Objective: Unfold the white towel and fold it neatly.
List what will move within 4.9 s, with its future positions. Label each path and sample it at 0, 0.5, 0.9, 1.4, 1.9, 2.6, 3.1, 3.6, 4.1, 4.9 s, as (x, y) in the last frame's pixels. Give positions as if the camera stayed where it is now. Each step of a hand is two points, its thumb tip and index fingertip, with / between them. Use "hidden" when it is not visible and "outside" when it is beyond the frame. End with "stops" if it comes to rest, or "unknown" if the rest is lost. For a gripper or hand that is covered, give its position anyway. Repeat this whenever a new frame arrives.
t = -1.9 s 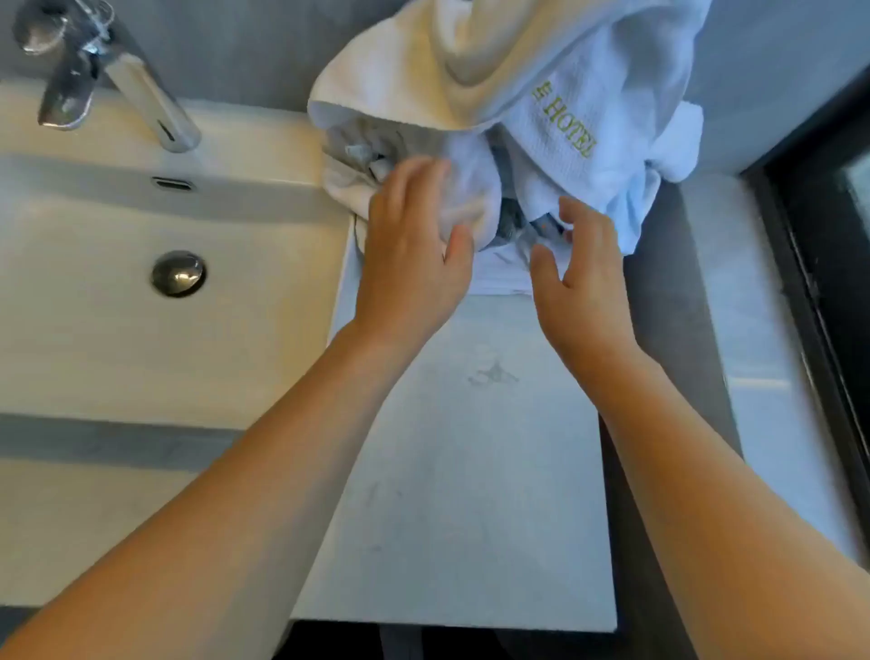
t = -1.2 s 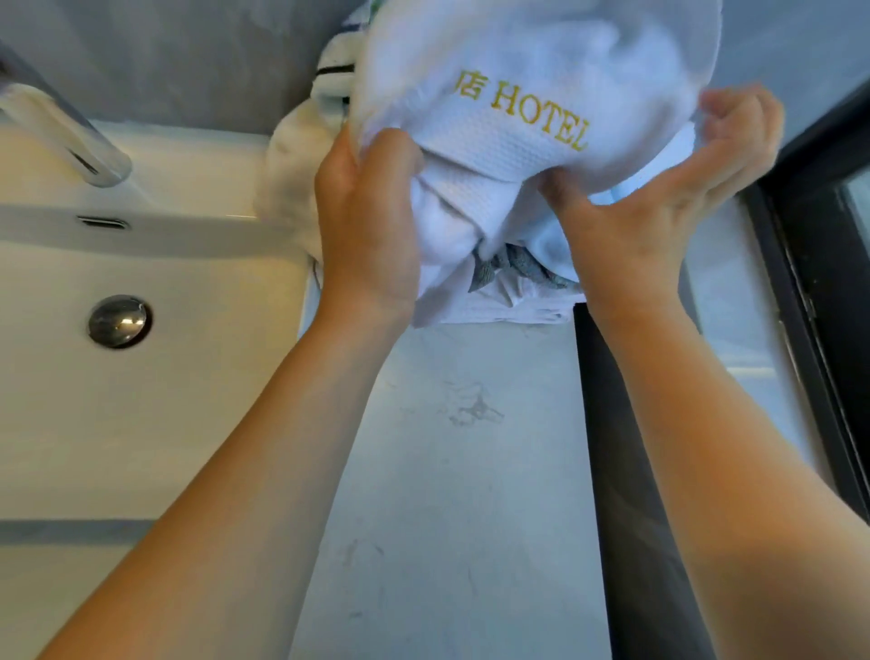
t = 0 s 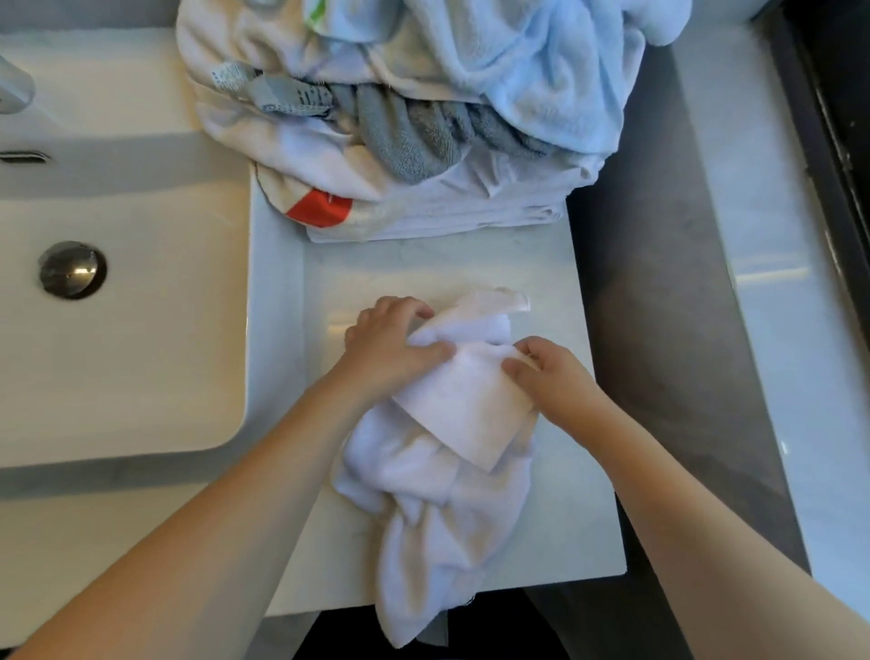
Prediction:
white hotel towel with gold lettering: (442, 456) (451, 409) (470, 402) (459, 418) (460, 413) (451, 402) (454, 399) (454, 473) stops
light blue towel: (523, 61) (523, 61) (523, 61) (523, 61) (523, 61) (523, 61) (523, 61) (523, 61) outside (442, 326)
left hand: (446, 346)/(431, 324) (415, 275)/(399, 254) (457, 283)/(459, 291) (425, 334)/(401, 297) (401, 333)/(396, 287) (405, 308)/(386, 263) (380, 304)/(340, 273) (414, 171)/(384, 109) outside/(424, 0) (398, 310)/(406, 293)
right hand: (508, 357)/(506, 360) (566, 368)/(553, 306) (559, 310)/(548, 316) (542, 304)/(536, 311) (573, 285)/(575, 290) (478, 303)/(490, 257) (473, 304)/(504, 249) (526, 183)/(530, 161) (554, 74)/outside (463, 330)/(472, 326)

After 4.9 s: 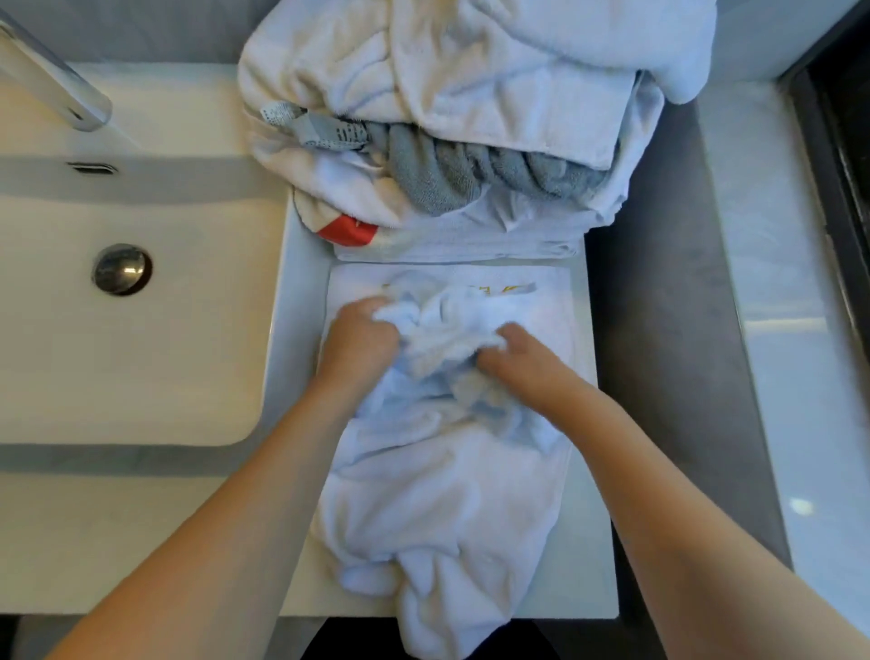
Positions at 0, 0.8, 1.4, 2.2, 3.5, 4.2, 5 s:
light blue towel: (449, 354) (471, 358) (471, 358) (471, 358) hidden hidden hidden
white hotel towel with gold lettering: (469, 75) (539, 30) (443, 259) (459, 476) stops
grey towel: (442, 166) (442, 166) (442, 166) (442, 166) (446, 357) (502, 309) (502, 309)
crumpled white towel: (340, 177) (340, 177) (340, 177) (340, 177) (340, 177) (517, 77) (456, 293)
left hand: (409, 334)/(418, 318) (501, 26)/(497, 16) (485, 233)/(465, 269) (450, 230)/(435, 173) (397, 378)/(399, 342) (460, 175)/(450, 178) (391, 323)/(449, 300)
right hand: (470, 358)/(480, 354) (608, 95)/outside (590, 193)/(558, 187) (544, 274)/(532, 219) (472, 384)/(487, 379) (534, 211)/(579, 121) (607, 196)/(603, 190)

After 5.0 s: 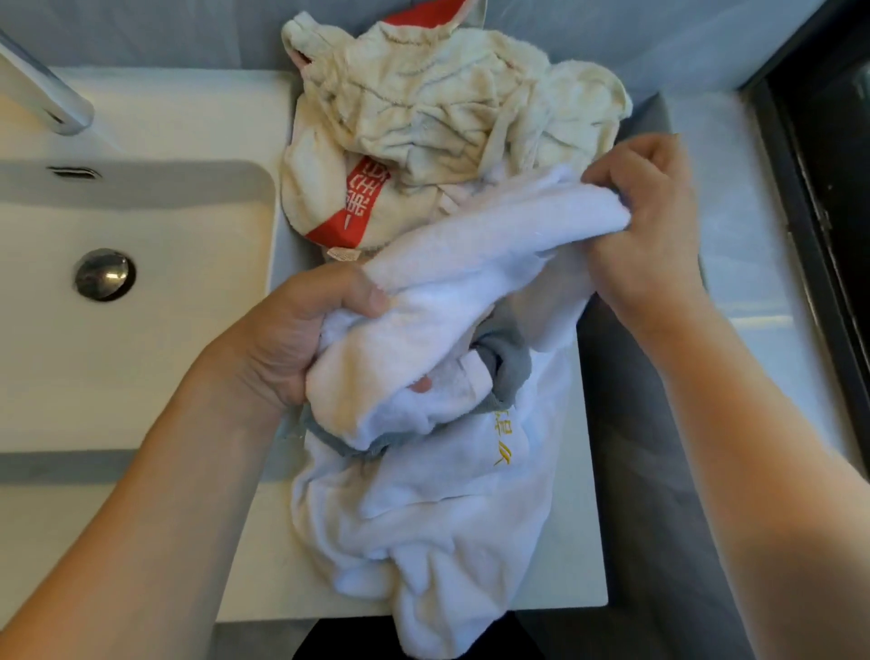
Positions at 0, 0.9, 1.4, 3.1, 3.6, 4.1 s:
crumpled white towel: (449, 293) (537, 456) stops
beige towel with red band: (449, 102) (449, 102) (453, 109) (429, 338) stops
crumpled white towel: hidden (495, 206) (495, 206) (495, 206) (456, 133) (443, 227)
left hand: (387, 323)/(440, 301) (397, 205)/(381, 140) (409, 129)/(390, 113) (400, 209)/(383, 154) (393, 116)/(370, 95) (349, 232)/(370, 225)
right hand: (588, 199)/(584, 194) (500, 239)/(500, 201) (485, 188)/(556, 98) (483, 264)/(471, 232) (505, 160)/(549, 100) (548, 136)/(551, 138)

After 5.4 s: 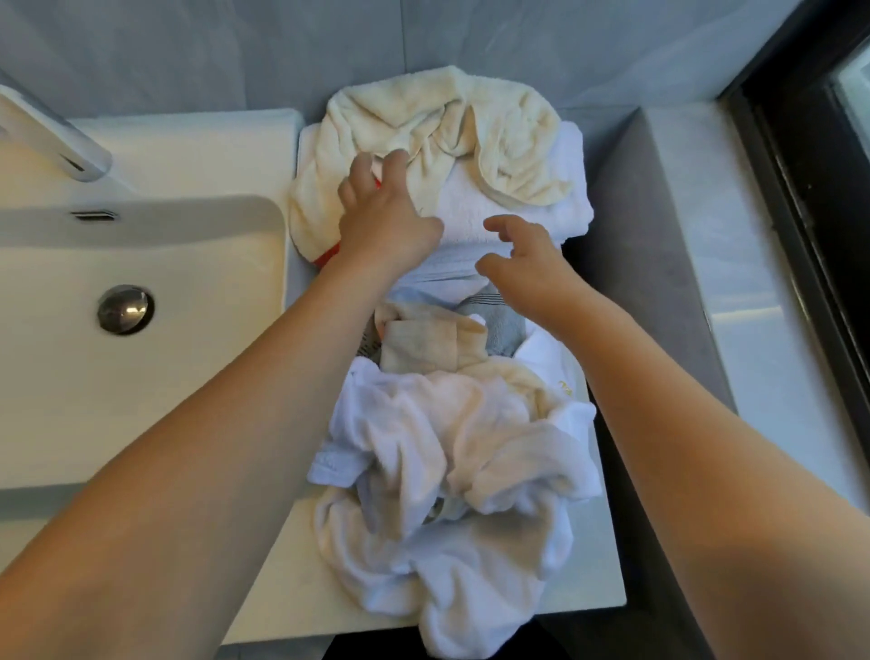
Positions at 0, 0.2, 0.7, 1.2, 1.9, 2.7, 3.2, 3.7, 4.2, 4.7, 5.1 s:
beige towel with red lettering: (435, 136) (442, 130) (427, 147) (467, 179) (456, 381) (434, 388) (441, 409) stops
folded white towel: (483, 211) (483, 211) (483, 211) (483, 211) (483, 211) (483, 211) (483, 211) (483, 211) (454, 156) (449, 142) (449, 119)
left hand: (430, 219)/(400, 155) (453, 167)/(401, 124) (373, 141)/(373, 139) (393, 259)/(395, 256) (395, 385)/(404, 400) (412, 421)/(402, 353) (383, 383)/(365, 325) (416, 246)/(414, 185) (403, 171)/(405, 166) (393, 203)/(384, 151) (363, 142)/(370, 108)
right hand: (484, 257)/(483, 217) (496, 227)/(513, 169) (460, 175)/(509, 98) (554, 105)/(520, 123) (518, 347)/(484, 318) (487, 383)/(466, 363) (573, 362)/(563, 323) (540, 285)/(553, 238) (506, 210)/(517, 150) (544, 138)/(532, 115) (542, 127)/(536, 104)

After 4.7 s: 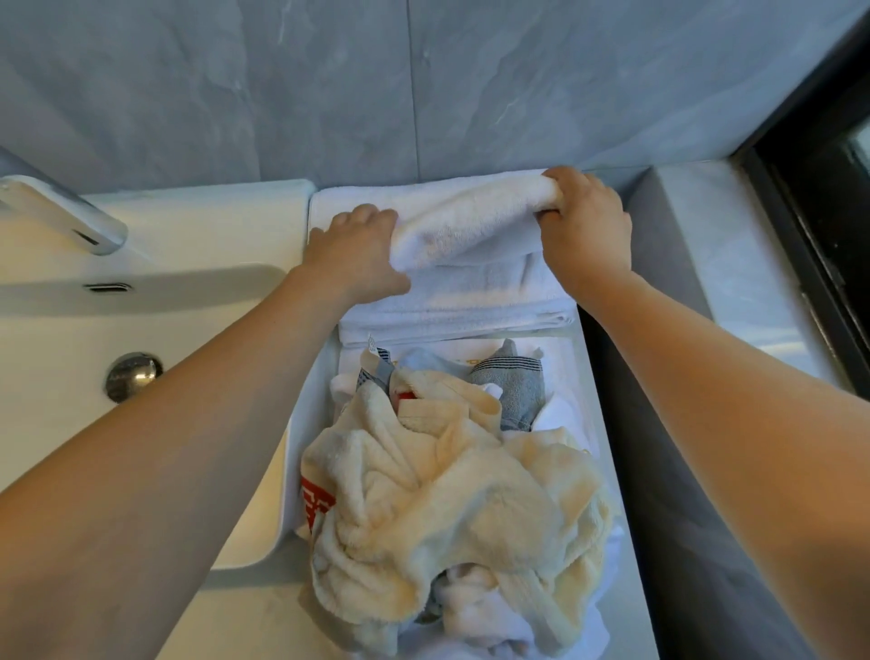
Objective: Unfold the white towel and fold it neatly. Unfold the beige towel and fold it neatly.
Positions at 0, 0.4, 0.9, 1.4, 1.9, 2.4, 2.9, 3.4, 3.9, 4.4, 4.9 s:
beige towel with red lettering: (455, 506) (455, 506) (455, 506) (455, 506) (455, 506) (446, 483) (332, 615) outside outside outside outside
folded white towel: (462, 220) (463, 201) (464, 228) (458, 238) (460, 247) (460, 247) (460, 247) (460, 247) hidden hidden hidden
left hand: (404, 275)/(394, 221) (373, 221)/(380, 186) (372, 282)/(403, 217) (384, 307)/(414, 228) (449, 331)/(434, 286) (417, 379)/(406, 410) outside/(242, 587) outside outside outside outside
right hand: (559, 211)/(545, 188) (558, 204)/(550, 181) (572, 270)/(565, 232) (563, 288)/(560, 249) (557, 324)/(561, 280) (472, 519)/(482, 455) (478, 440)/(458, 468) outside outside outside outside

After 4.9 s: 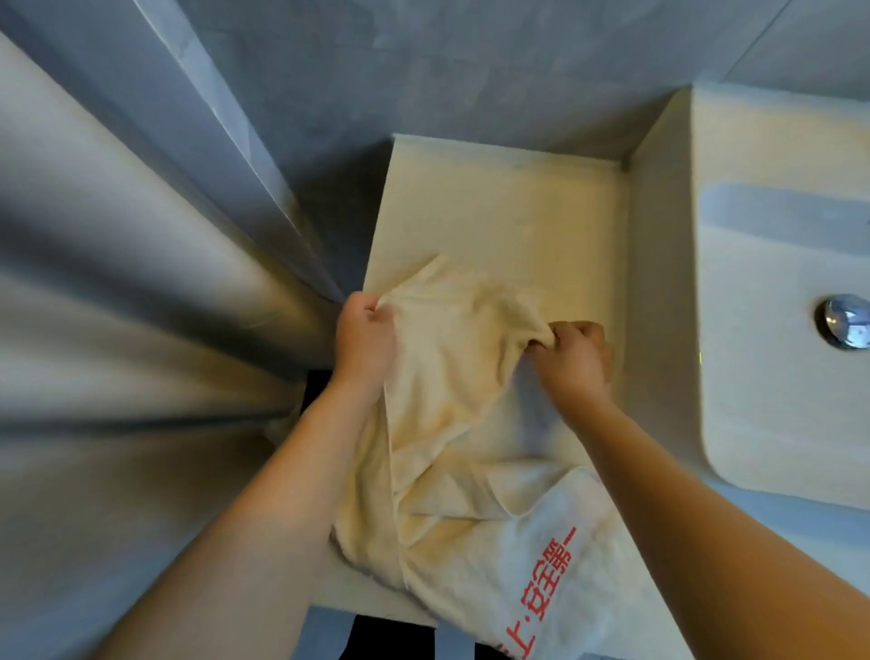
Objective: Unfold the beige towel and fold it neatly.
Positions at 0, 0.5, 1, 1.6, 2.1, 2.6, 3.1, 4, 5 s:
beige towel with red lettering: (462, 435) (465, 340) (467, 348) (482, 287) (487, 281) (480, 311) (487, 366) (483, 383) (470, 422)
left hand: (380, 307)/(384, 309) (332, 231)/(337, 222) (446, 240)/(443, 202) (402, 153)/(406, 139) (444, 239)/(448, 206) (428, 321)/(429, 277) (426, 322)/(426, 277) (404, 403)/(389, 412) (413, 554)/(392, 483)
right hand: (535, 343)/(534, 336) (602, 154)/(619, 144) (513, 260)/(547, 234) (541, 223)/(582, 202) (541, 214)/(579, 189) (543, 206)/(570, 182) (540, 376)/(548, 338) (560, 379)/(566, 335) (584, 528)/(611, 525)

